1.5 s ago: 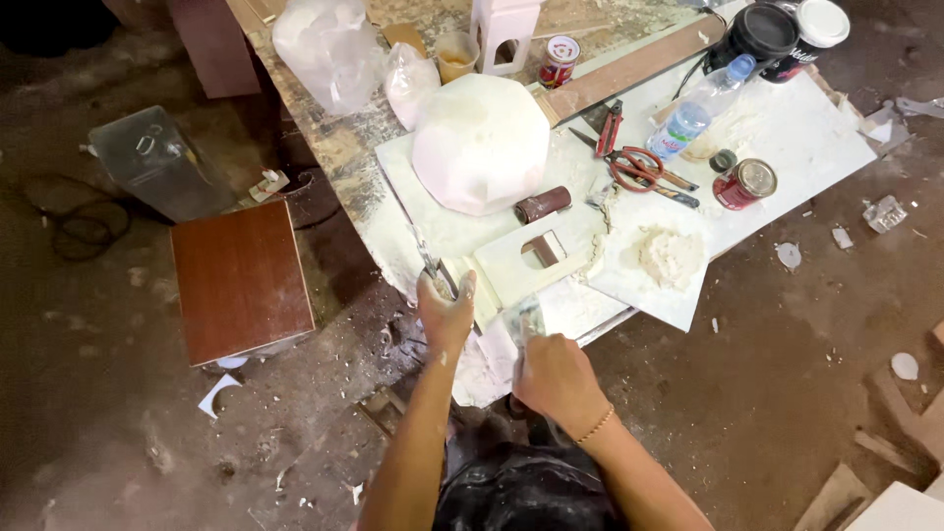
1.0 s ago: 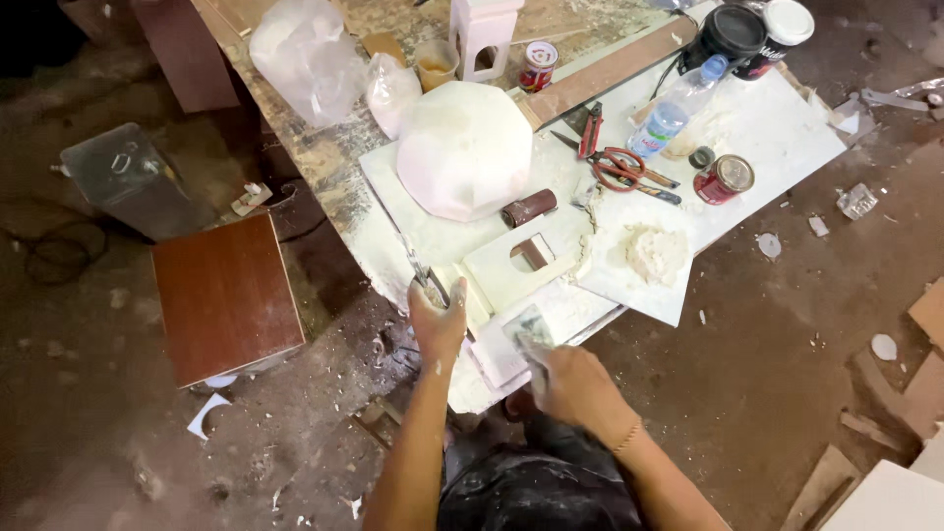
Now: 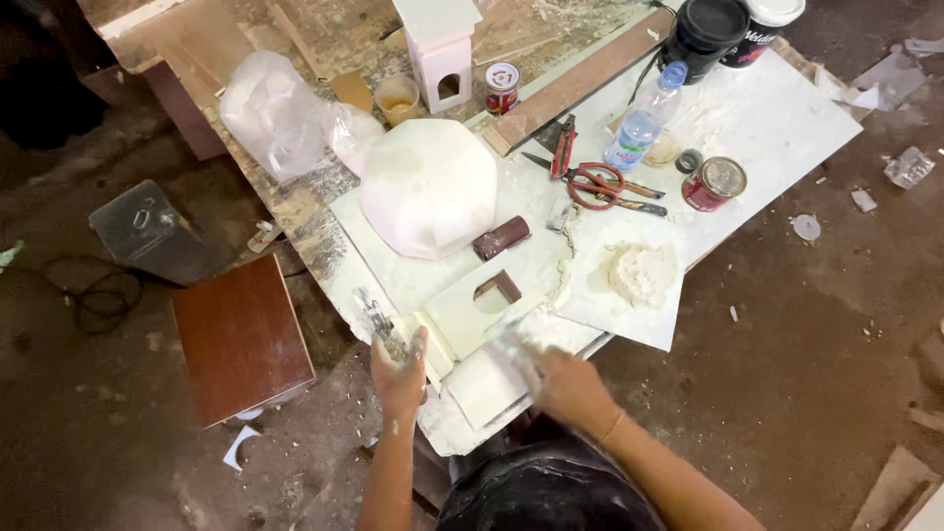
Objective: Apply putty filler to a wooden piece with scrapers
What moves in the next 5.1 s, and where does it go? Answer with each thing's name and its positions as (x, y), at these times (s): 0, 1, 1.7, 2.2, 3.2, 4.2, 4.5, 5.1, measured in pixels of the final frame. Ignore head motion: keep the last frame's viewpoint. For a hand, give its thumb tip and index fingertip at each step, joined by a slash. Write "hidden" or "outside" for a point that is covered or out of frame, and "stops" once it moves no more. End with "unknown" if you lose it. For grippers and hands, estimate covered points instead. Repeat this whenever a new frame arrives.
white wooden miniature tower with arched opening: (472, 310) (477, 308) (478, 310) (473, 307) (473, 317) (473, 317) (471, 317) (464, 349)
wide scraper with green handle: (519, 354) (553, 331) (562, 319) (518, 338) (627, 320) (600, 332) (569, 322) (528, 289)
dark metal scraper: (385, 330) (386, 328) (387, 327) (388, 327) (375, 361) (344, 365) (369, 330) (364, 347)
left hand: (423, 333)/(384, 334) (428, 332)/(382, 334) (431, 332)/(381, 336) (426, 328)/(376, 335) (394, 353)/(355, 334) (390, 368)/(371, 355) (397, 344)/(380, 322) (388, 357)/(378, 355)
right hand: (505, 367)/(507, 349) (534, 353)/(521, 328) (565, 337)/(566, 307) (541, 351)/(519, 317) (642, 303)/(618, 345) (569, 328)/(563, 316) (543, 314)/(548, 312) (508, 311)/(542, 329)

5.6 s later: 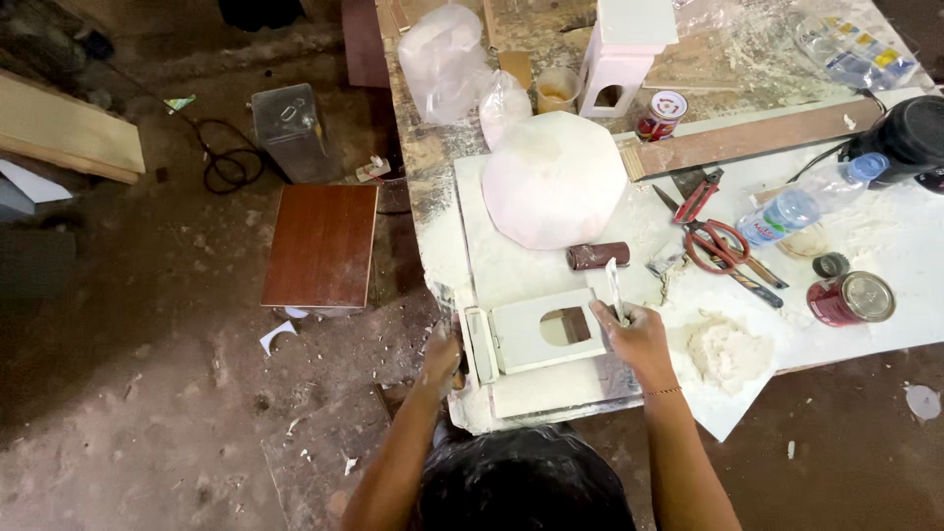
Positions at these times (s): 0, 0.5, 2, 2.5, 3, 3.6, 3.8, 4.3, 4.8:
wide scraper with green handle: (615, 295) (620, 300) (762, 357) (751, 363) (759, 357) (789, 379) (790, 356) (799, 365) (760, 350)
dark metal scraper: (445, 317) (449, 322) hidden hidden hidden (659, 427) (648, 385) (699, 406) (696, 402)
white mixing board with putty: (720, 357) (720, 357) (720, 357) (720, 357) (720, 357) (712, 376) (711, 362) (711, 351) (708, 352)
right hand: (595, 310)/(606, 334) (598, 312)/(610, 339) (759, 371)/(749, 354) (749, 367)/(739, 353) (762, 378)/(751, 355) (771, 372)/(751, 353) (791, 370)/(762, 349) (806, 385)/(795, 382) (791, 374)/(767, 365)

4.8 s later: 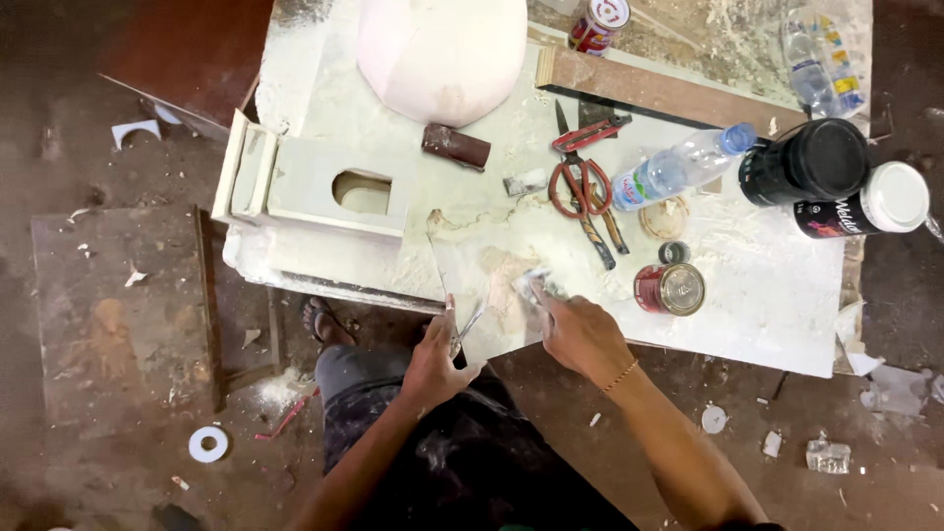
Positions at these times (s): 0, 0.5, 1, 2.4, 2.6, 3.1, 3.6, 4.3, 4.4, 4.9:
wide scraper with green handle: (540, 295) (560, 322) (546, 292) (584, 387) (611, 387) (590, 325) (597, 321) (633, 330) (611, 352) (642, 358)
dark metal scraper: (466, 327) (462, 330) (461, 329) (514, 315) (520, 310) (523, 322) (522, 317) (502, 303) (514, 319) (507, 308)
white mixing board with putty: (499, 283) (502, 286) (498, 285) (520, 288) stops
left hand: (481, 367)/(450, 296) (483, 366)/(452, 295) (483, 365)/(451, 296) (512, 318)/(510, 299) (498, 322)/(508, 313) (529, 351)/(507, 305) (528, 351)/(505, 309) (512, 339)/(499, 311) (506, 333)/(511, 316) (507, 339)/(499, 305)
right hand: (549, 326)/(542, 314) (555, 347)/(551, 342) (550, 329)/(540, 309) (601, 364)/(556, 421) (626, 365)/(585, 423) (584, 341)/(583, 301) (589, 354)/(580, 311) (623, 337)/(597, 296) (624, 332)/(589, 330) (649, 378)/(617, 357)

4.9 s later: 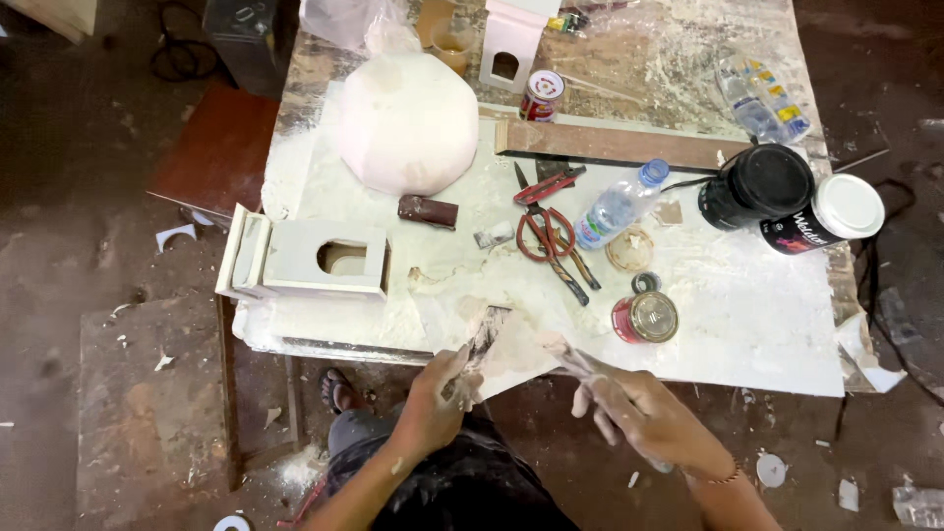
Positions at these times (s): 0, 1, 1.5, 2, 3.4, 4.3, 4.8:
wide scraper with green handle: (593, 378) (573, 337) (580, 373) (532, 357) (530, 362) (377, 313) (361, 371)
dark metal scraper: (478, 348) (482, 385) (467, 356) (477, 368) (441, 358) (321, 331) (290, 294)
left hand: (477, 376)/(473, 347) (472, 403)/(475, 405) (459, 385)/(470, 357) (471, 390)/(474, 363) (428, 388)/(440, 370) (289, 341)/(323, 335) (253, 318)/(267, 295)
right hand: (597, 394)/(573, 380) (579, 374)/(552, 332) (587, 397)/(570, 432) (567, 386)/(532, 351) (543, 383)/(510, 355) (410, 347)/(390, 298) (364, 371)/(388, 388)

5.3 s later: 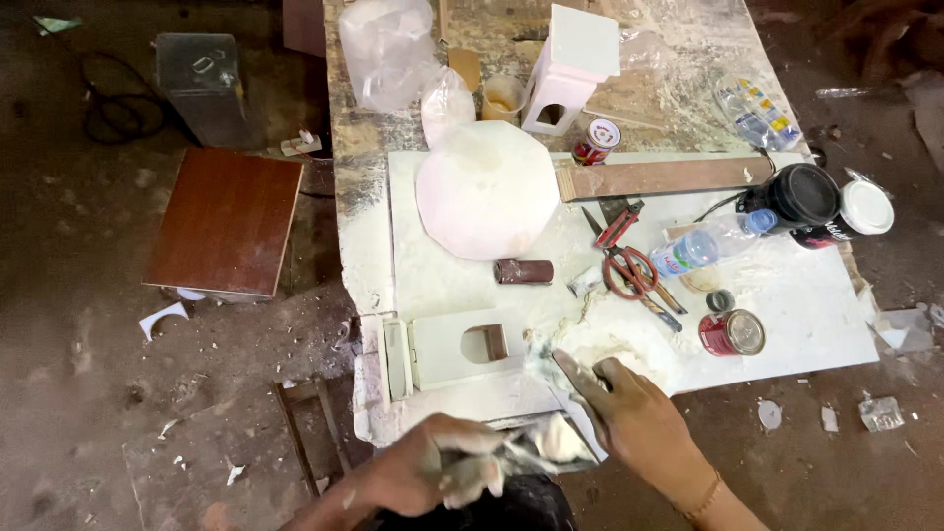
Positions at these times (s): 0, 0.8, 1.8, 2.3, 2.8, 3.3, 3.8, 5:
white wooden miniature tower with arched opening: (454, 348) (454, 348) (454, 348) (454, 348) (454, 348) (424, 352) (415, 355) (428, 352)
wide scraper with green handle: (561, 378) (579, 332) (585, 306) (645, 392) (545, 358) (460, 364) (459, 377) (409, 330)
dark metal scraper: (531, 445) (503, 333) (520, 371) (476, 360) (292, 434) (345, 395) (309, 383) (371, 369)
left hand: (495, 452)/(508, 445) (486, 363)/(486, 366) (499, 400)/(500, 394) (448, 383)/(470, 357) (331, 426)/(333, 431) (373, 402)/(357, 409) (330, 403)/(307, 394) (392, 401)/(373, 384)
right hand: (591, 408)/(559, 361) (595, 349)/(575, 337) (607, 351)/(578, 302) (641, 390)/(608, 384) (563, 339)/(535, 359) (459, 368)/(446, 372) (465, 375)/(460, 369) (434, 343)/(420, 337)

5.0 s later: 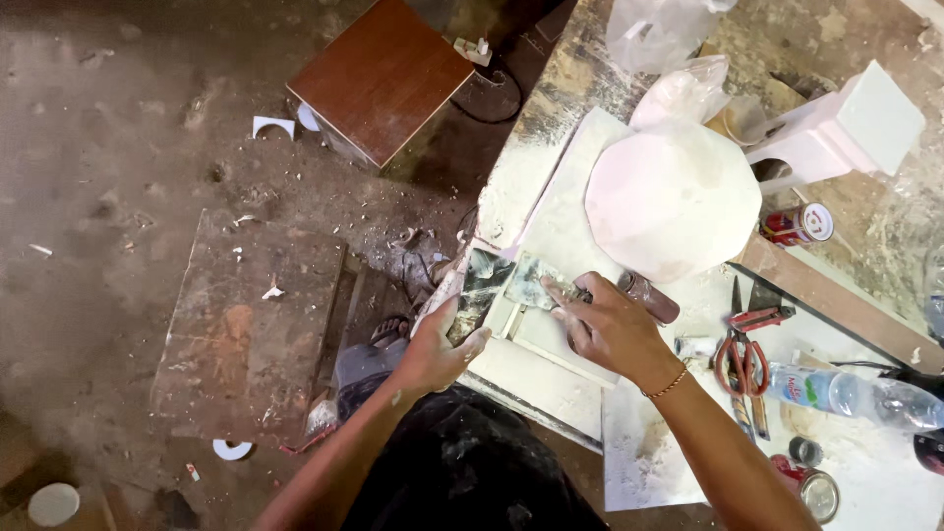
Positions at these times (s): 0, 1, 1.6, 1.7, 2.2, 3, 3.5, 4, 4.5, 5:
white wooden miniature tower with arched opening: (534, 316) (528, 312) (547, 310) (547, 310) (547, 310) (552, 314) (548, 308) (545, 311) (551, 311) (556, 315)
wide scraper with green handle: (546, 286) (543, 299) (588, 345) (578, 357) (564, 427) (541, 324) (552, 321) (542, 299) (537, 306) (553, 341)
dark metal scraper: (476, 295) (478, 285) (477, 311) (506, 343) (461, 335) (473, 304) (467, 298) (464, 306) stops
left hand: (481, 336)/(466, 308) (480, 334)/(466, 318) (462, 338)/(462, 337) (472, 358)/(474, 346) (431, 360)/(431, 351) (473, 361)/(464, 298) (468, 340)/(460, 304) (478, 338)/(470, 294) (488, 338)/(470, 301) (473, 339)/(458, 318)
right hand: (563, 314)/(550, 299) (554, 335)/(554, 327) (600, 361)/(573, 376) (583, 371)/(585, 347) (577, 432)/(550, 417) (551, 353)/(547, 325) (564, 356)/(554, 338) (531, 332)/(530, 303) (516, 336)/(513, 325) (531, 370)/(534, 344)

